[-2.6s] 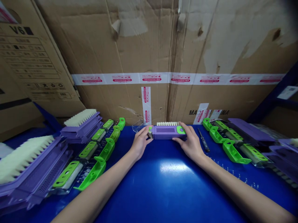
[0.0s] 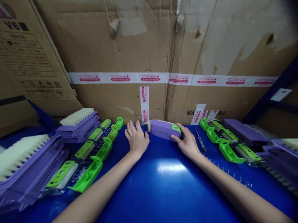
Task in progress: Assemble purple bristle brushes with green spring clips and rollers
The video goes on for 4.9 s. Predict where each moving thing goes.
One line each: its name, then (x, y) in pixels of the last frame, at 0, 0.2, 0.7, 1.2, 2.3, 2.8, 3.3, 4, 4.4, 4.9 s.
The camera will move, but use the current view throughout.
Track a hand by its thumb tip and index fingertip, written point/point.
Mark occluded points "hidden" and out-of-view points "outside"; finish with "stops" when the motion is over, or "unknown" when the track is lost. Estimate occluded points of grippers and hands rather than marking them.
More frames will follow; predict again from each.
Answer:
purple bristle brush with green clip and roller: (164, 129) (164, 129) (164, 130) (165, 131) (165, 133) (166, 132) (166, 133) (166, 135) (166, 135) (165, 137)
clear plastic roller cover: (136, 126) (136, 126) (143, 128) (144, 128) (145, 131) (144, 130) (146, 132) (146, 136) stops
left hand: (144, 132)/(138, 122) (144, 134)/(139, 123) (146, 135)/(144, 132) (145, 135)/(145, 129) (147, 137)/(144, 134) (146, 137)/(144, 132) (149, 140)/(148, 134) (150, 142)/(146, 127) (150, 143)/(146, 124) (147, 140)/(152, 126)

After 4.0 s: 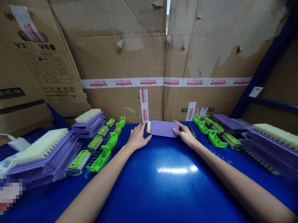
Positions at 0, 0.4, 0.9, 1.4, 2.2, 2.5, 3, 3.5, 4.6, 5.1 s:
left hand: (150, 135)/(146, 123) (150, 136)/(146, 119) (147, 133)/(151, 120) (147, 136)/(149, 121) (152, 137)/(143, 119) (151, 136)/(144, 122) (150, 136)/(143, 123) (151, 135)/(145, 125) (154, 136)/(149, 127) (154, 136)/(150, 127)
right hand: (172, 128)/(172, 121) (173, 128)/(172, 121) (172, 130)/(170, 121) (172, 130)/(170, 122) (170, 133)/(170, 121) (170, 134)/(169, 122) (169, 133)/(169, 121) (168, 134)/(171, 119) (166, 139)/(168, 121) (165, 139)/(167, 122)

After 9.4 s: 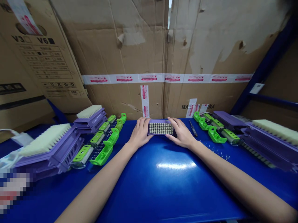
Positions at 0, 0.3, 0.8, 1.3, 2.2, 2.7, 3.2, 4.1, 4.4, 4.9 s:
purple bristle brush with green clip and roller: (161, 128) (161, 128) (162, 129) (164, 130) (162, 129) (167, 125) (167, 125) (167, 125) (167, 125) (164, 125)
clear plastic roller cover: hidden hidden hidden hidden (147, 122) (155, 120) (155, 120) (155, 120) (155, 120) (152, 120)
purple bristle brush body: (230, 121) (230, 121) (230, 121) (230, 121) (230, 121) (230, 121) (228, 118) (196, 110) (180, 117) (180, 119)
left hand: (153, 133)/(151, 119) (149, 133)/(152, 120) (149, 130)/(154, 123) (149, 129)/(155, 125) (144, 127)/(153, 119) (146, 129)/(147, 124) (147, 130)/(147, 128) stops
right hand: (166, 136)/(167, 117) (169, 132)/(169, 116) (170, 127)/(167, 120) (174, 121)/(168, 120) (167, 126)/(166, 122) (176, 120)/(176, 113) (213, 114)/(218, 112) (190, 106)/(195, 102) (174, 118)/(178, 112) (156, 131)/(154, 122)

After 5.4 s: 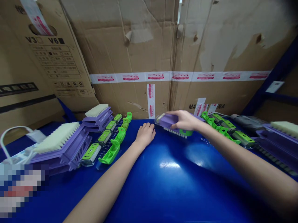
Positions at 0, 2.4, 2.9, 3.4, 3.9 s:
purple bristle brush with green clip and roller: (174, 124) (237, 117) (244, 122) stops
purple bristle brush body: (196, 119) (196, 119) (182, 122) (169, 125) (166, 124)
left hand: (153, 130)/(153, 129) (154, 130)/(153, 130) (159, 127)/(154, 121) (165, 133)/(160, 121) (163, 132)/(162, 123)
right hand: (171, 127)/(165, 113) (219, 108)/(226, 107) (179, 120)/(177, 115) (179, 126)/(177, 118) (175, 129)/(175, 120)

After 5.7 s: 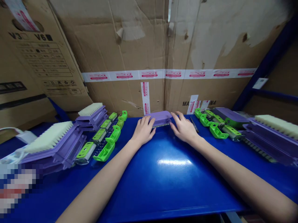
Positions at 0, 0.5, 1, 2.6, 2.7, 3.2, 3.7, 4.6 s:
green plastic spring clip: (218, 131) (216, 132) (216, 132) (169, 129) (169, 129) (172, 131) (172, 128) (172, 126)
right hand: (171, 122)/(171, 113) (208, 120)/(208, 118) (209, 125)/(206, 122) (167, 132)/(167, 128) (167, 132)/(167, 127) (169, 127)/(169, 128) (172, 123)/(169, 128) (172, 123)/(171, 128)

